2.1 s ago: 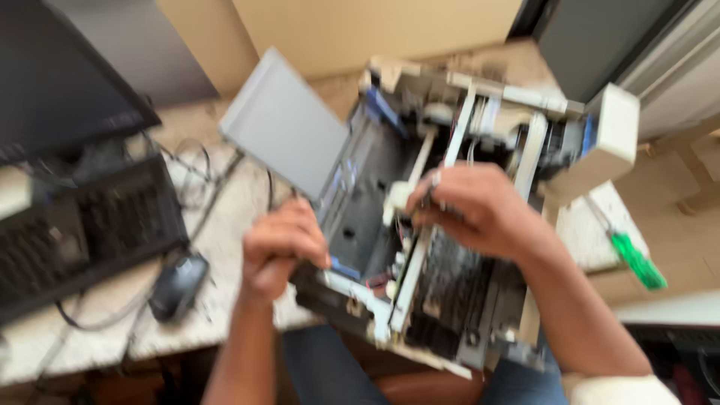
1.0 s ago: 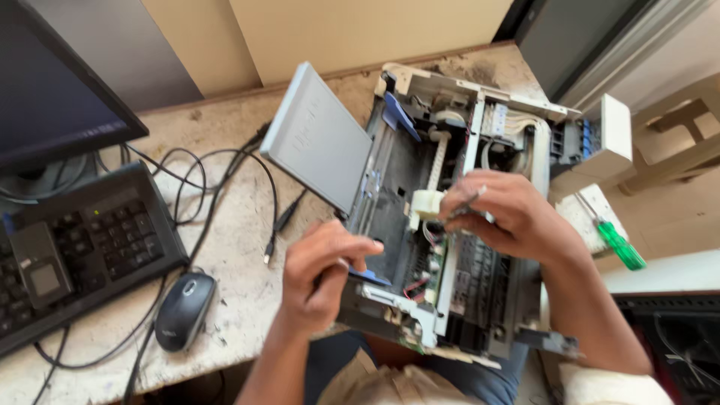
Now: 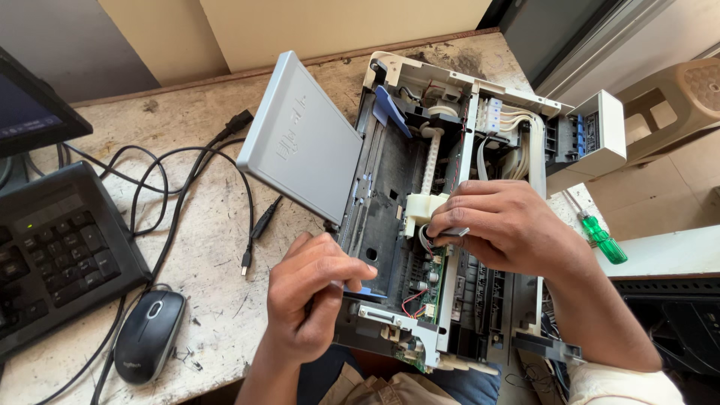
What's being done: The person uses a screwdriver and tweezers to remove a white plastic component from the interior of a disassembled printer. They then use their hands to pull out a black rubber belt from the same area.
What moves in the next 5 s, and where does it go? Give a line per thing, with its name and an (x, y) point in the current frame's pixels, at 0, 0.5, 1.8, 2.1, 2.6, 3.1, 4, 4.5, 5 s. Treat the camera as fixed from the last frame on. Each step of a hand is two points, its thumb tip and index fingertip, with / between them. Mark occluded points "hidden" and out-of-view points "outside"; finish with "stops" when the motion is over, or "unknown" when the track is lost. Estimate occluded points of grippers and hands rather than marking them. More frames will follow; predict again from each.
metal tweezers: (452, 232) (454, 227) (448, 219) (449, 214) (462, 201) (450, 217) (437, 222) (437, 215) (448, 219)
left hand: (337, 285)/(364, 271) (331, 287)/(359, 278) (315, 255)/(330, 253) (317, 255)/(331, 254) (316, 263)/(331, 251) (334, 253)/(332, 252) (322, 261)/(331, 251) (322, 255)/(332, 248) (330, 256)/(335, 247)
right hand: (459, 240)/(438, 228) (447, 236)/(440, 233) (442, 220)/(422, 216) (442, 218)/(425, 215) (438, 210)/(438, 199) (426, 216)/(420, 204) stops

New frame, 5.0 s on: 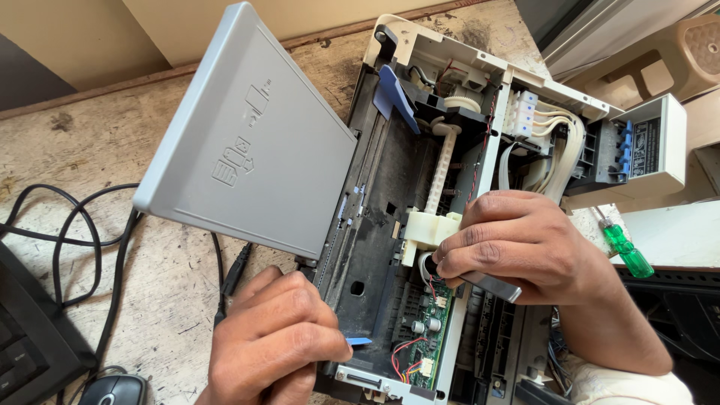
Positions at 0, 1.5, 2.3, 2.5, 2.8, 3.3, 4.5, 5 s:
metal tweezers: (488, 283) (466, 282) (471, 270) (483, 270) (531, 242) (483, 282) (448, 266) (436, 262)
left hand: (330, 364)/(336, 346) (325, 362)/(340, 348) (329, 356)/(337, 349) (330, 358)/(335, 348) (325, 380)/(333, 356) (334, 357)/(343, 352) (333, 352)/(337, 359) (336, 351)/(336, 359)
right hand: (460, 280)/(446, 264) (457, 271)/(435, 265) (476, 262)/(443, 263) (466, 274)/(444, 262) (489, 261)/(492, 235) (432, 282)/(445, 273) (425, 274)/(419, 270) (423, 273)/(412, 269)

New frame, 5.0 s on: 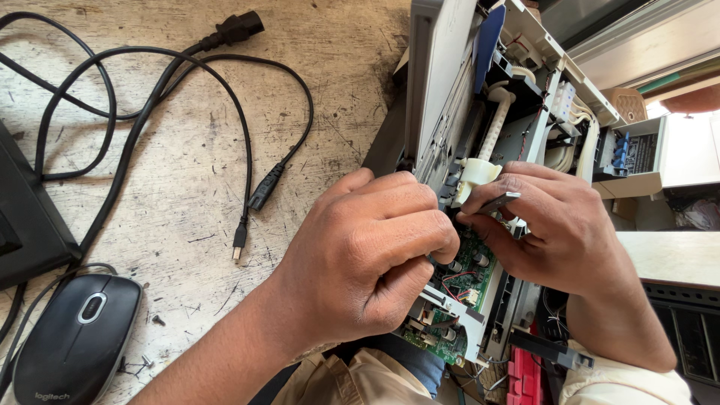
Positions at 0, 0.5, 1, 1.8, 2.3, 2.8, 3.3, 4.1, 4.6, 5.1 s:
metal tweezers: (495, 204) (540, 199) (582, 88) (553, 96) (498, 125) (473, 139) (620, 217) (533, 140) (531, 144) (529, 144)
left hand: (421, 258)/(430, 261) (407, 252)/(417, 257) (455, 233)/(455, 184) (449, 227)/(458, 210) outside outside (527, 274)/(501, 233) (457, 224)/(421, 249) stops
right hand: (472, 216)/(474, 206) (503, 208)/(508, 201) (547, 129)/(556, 92) (532, 118)/(547, 89) unknown

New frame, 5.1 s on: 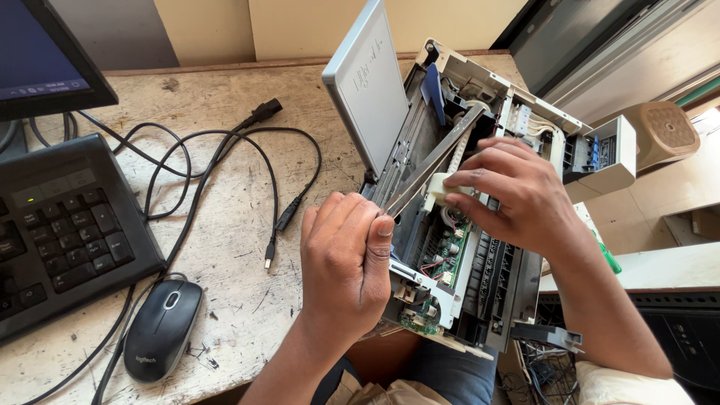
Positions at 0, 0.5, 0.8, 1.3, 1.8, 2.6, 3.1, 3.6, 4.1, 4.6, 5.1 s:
metal tweezers: (434, 161) (452, 170) (527, 204) (529, 190) (534, 190) (544, 199) (539, 200) (547, 210) (545, 218) stops
white plastic roller cover: (443, 188) (451, 188) (456, 187) (457, 185) (456, 186) (459, 186) (458, 187) (460, 187) (459, 184) (458, 183) (463, 188)
left hand: (390, 215)/(380, 239) (407, 227)/(395, 243) (492, 235)/(465, 248) (485, 206)/(461, 218) (488, 211)/(474, 212) (495, 214)/(483, 215) (489, 216)/(462, 235) (492, 219)/(467, 238) (493, 225)/(465, 242) (494, 224)/(469, 240) (491, 224)/(464, 244)
right hand: (447, 198)/(451, 183) (458, 191)/(462, 176) (461, 202)/(462, 177) (474, 207)/(460, 177) (462, 215)/(461, 178) (464, 206)/(475, 182) (460, 197)/(467, 178) (467, 205)/(473, 183) (466, 196)/(480, 185) (464, 195)/(484, 188) (477, 166)/(481, 161)

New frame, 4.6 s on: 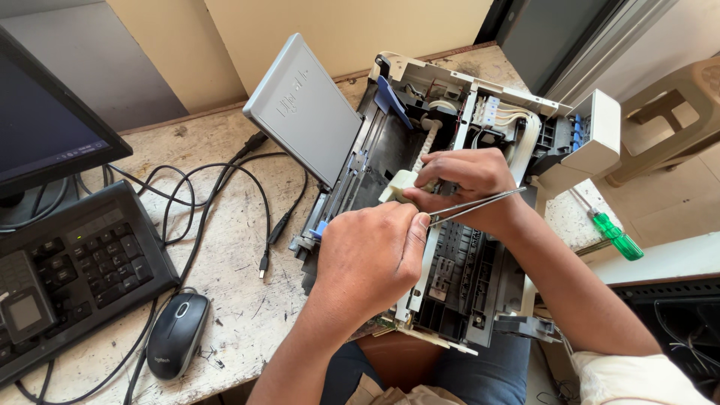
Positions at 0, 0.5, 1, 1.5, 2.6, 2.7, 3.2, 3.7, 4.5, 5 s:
metal tweezers: (472, 205) (470, 205) (468, 211) (470, 213) (467, 235) (466, 239) (470, 241) (466, 242) (336, 196) (210, 241)
white plastic roller cover: (403, 186) (408, 189) (405, 188) (406, 187) (409, 184) (409, 184) (410, 185) (423, 166) (448, 140) (419, 195)
left hand: (421, 219)/(410, 237) (419, 220)/(406, 241) (420, 223)/(408, 241) (419, 225)/(408, 244) (423, 238)/(410, 243) (422, 241)/(411, 244) (426, 242)/(412, 248) (425, 244)/(412, 249) (293, 250)/(293, 264) (201, 269)/(193, 279)
right hand: (409, 195)/(425, 187) (417, 168)/(421, 162) (411, 201)/(415, 181) (415, 189)/(423, 181) (420, 184)/(432, 176) (420, 185)/(434, 175) (419, 190)/(439, 183) (445, 153)/(455, 166) (479, 128)/(480, 140) (410, 209)/(415, 195)

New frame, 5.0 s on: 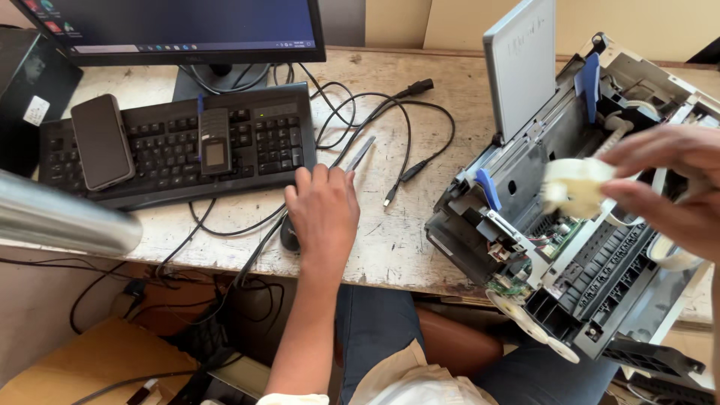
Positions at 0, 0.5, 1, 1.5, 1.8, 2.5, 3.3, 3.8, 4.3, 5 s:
metal tweezers: (359, 156) (352, 162) (373, 149) stops
white plastic roller cover: (576, 187) (471, 150) (383, 120) stops
grey rubber roller belt: (576, 180) (576, 180) (576, 180) (576, 180) (582, 175) (572, 177) (577, 177) hidden hidden (588, 156)
left hand: (352, 174)/(340, 181) (346, 180)/(330, 173) (387, 184)/(379, 186) (573, 160)/(580, 158) (584, 170)/(601, 166) (577, 164)/(582, 164) (561, 174)/(567, 175) (585, 156)/(572, 159) (575, 163)/(563, 170) (570, 172)/(564, 175)
right hand: (600, 182)/(610, 171) (368, 167)/(373, 145) (586, 123)/(574, 118) (620, 159)/(605, 145) (617, 163)/(607, 151) (607, 163)/(598, 144) (607, 164)/(598, 150) (613, 162)/(599, 142) (610, 161)/(597, 138) (606, 162)/(577, 146)

